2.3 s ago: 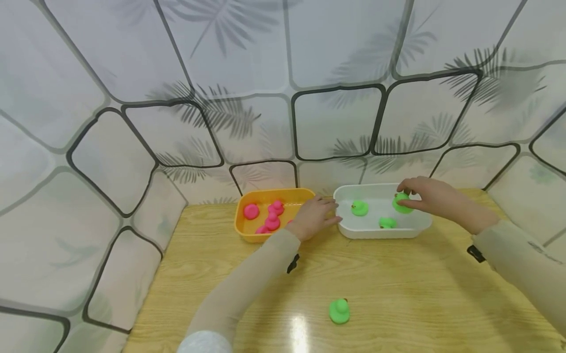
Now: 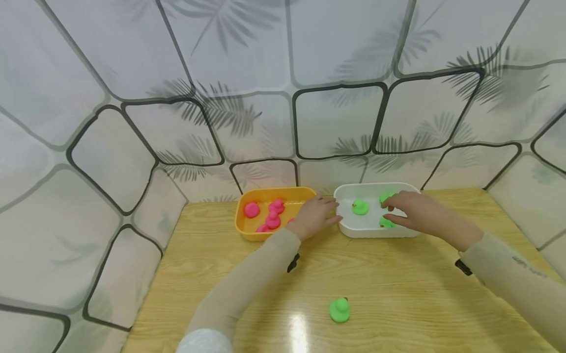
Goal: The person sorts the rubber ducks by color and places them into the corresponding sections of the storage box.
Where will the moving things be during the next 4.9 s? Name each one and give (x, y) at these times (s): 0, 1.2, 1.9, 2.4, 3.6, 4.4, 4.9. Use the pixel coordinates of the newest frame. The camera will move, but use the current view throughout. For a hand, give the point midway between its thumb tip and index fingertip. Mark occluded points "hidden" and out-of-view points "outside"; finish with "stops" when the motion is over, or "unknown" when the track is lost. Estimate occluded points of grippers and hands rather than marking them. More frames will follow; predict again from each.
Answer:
green rubber duck: (340, 310) (340, 310) (340, 310) (339, 311) (367, 281) (390, 225) (390, 204)
right hand: (383, 215) (356, 270) (341, 296) (339, 310) (368, 280) (392, 226) (391, 206)

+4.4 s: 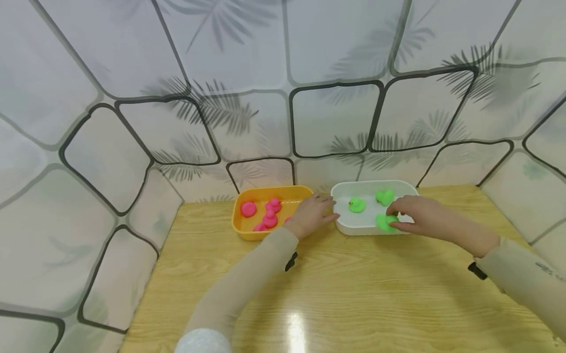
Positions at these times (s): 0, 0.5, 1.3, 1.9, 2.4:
green rubber duck: (386, 223) (386, 201) (385, 192) (381, 206) (393, 208)
right hand: (389, 223) (387, 203) (385, 190) (383, 190) (387, 196)

